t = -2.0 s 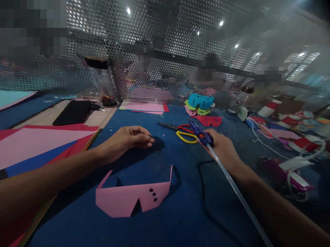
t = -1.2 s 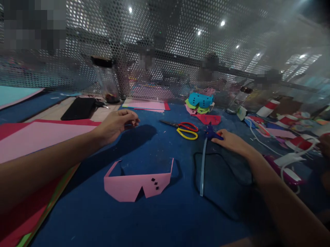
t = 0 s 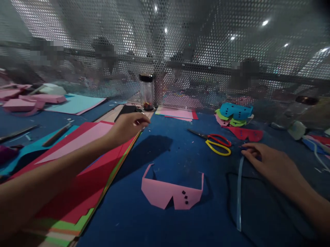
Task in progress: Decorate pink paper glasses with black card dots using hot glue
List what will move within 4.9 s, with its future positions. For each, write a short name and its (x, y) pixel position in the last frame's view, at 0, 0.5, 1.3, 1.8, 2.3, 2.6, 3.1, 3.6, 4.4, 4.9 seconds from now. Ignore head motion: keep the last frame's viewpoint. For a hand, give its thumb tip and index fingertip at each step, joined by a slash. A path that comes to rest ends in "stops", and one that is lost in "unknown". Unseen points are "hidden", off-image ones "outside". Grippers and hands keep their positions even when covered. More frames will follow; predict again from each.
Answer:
pink paper glasses: (172, 193) (172, 193) (172, 193) (172, 193) (172, 193) (172, 193) (172, 193) (172, 193) (170, 142) (169, 125)
left hand: (148, 125)/(150, 125) (141, 131)/(144, 130) (135, 128)/(138, 126) (141, 129)/(140, 126) (141, 126)/(139, 125) (145, 129)/(145, 123) (153, 138)/(154, 135) (154, 155)/(157, 152) unknown
right hand: (244, 151)/(242, 147) (246, 149)/(244, 147) (249, 148)/(246, 146) (246, 149)/(241, 146) (243, 149)/(238, 146) (244, 148)/(238, 146) (260, 143)/(252, 140) (249, 145)/(243, 144) (245, 148)/(239, 145) (242, 149)/(236, 147)

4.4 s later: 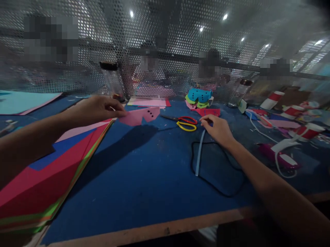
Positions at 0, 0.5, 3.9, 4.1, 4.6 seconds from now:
pink paper glasses: (141, 126) (140, 112) stops
black card piece: hidden hidden hidden (125, 137) (144, 143)
right hand: (204, 121)/(200, 121) (202, 123)/(198, 123) (196, 122)/(193, 119) (190, 125)/(188, 120) (198, 123)/(197, 119)

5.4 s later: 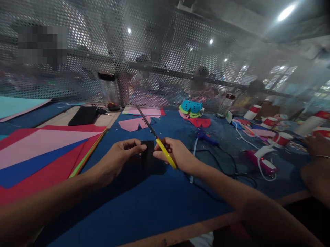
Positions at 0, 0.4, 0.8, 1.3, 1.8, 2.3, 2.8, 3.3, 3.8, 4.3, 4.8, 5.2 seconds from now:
black card piece: (147, 150) (150, 152) (154, 150) (157, 155) (149, 148) (141, 143) (116, 139) stops
scissors with red and yellow handles: (157, 139) (163, 137) (168, 132) (167, 137) (167, 138) (166, 139) (160, 155) stops
left hand: (150, 150)/(141, 150) (148, 144)/(145, 151) (152, 152)/(157, 150) (155, 159)/(159, 154) (154, 156)/(153, 151) (149, 151)/(148, 150) (131, 143)/(130, 141) (128, 143)/(126, 141) (129, 144)/(128, 142) (129, 144)/(127, 140) stops
right hand: (150, 156)/(157, 151) (156, 154)/(161, 148) (159, 149)/(161, 146) (157, 156)/(162, 153) (155, 155)/(161, 149) (164, 160)/(160, 152) (155, 163)/(164, 164) (160, 161)/(167, 161) stops

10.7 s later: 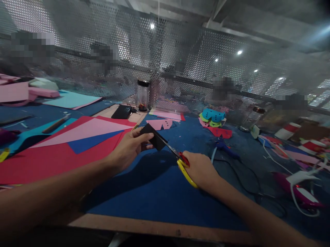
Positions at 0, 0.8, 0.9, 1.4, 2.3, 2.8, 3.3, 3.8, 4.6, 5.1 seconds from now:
black card piece: (153, 137) (156, 139) (156, 140) (156, 140) (156, 141) (155, 141) (156, 141) (157, 143) (159, 144) (159, 145)
left hand: (155, 134)/(156, 132) (157, 138)/(158, 134) (157, 138)/(158, 134) (158, 139)/(158, 137) (158, 139)/(158, 137) (158, 140)/(158, 137) (156, 136)/(159, 136) (158, 138)/(159, 139) (158, 140)/(161, 140) (159, 140)/(161, 140)

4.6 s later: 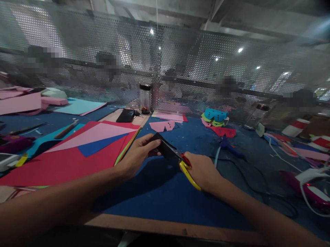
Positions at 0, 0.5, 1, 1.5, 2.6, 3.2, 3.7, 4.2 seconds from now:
scissors with red and yellow handles: (181, 159) (181, 159) (182, 160) (181, 159) (181, 159) (181, 159) (181, 159) (190, 148)
right hand: (183, 163)/(186, 164) (183, 163)/(187, 165) (183, 163)/(187, 165) (183, 163)/(186, 165) (183, 163)/(186, 165) (184, 164)/(186, 165) (184, 164)/(186, 164) (186, 151)/(191, 157)

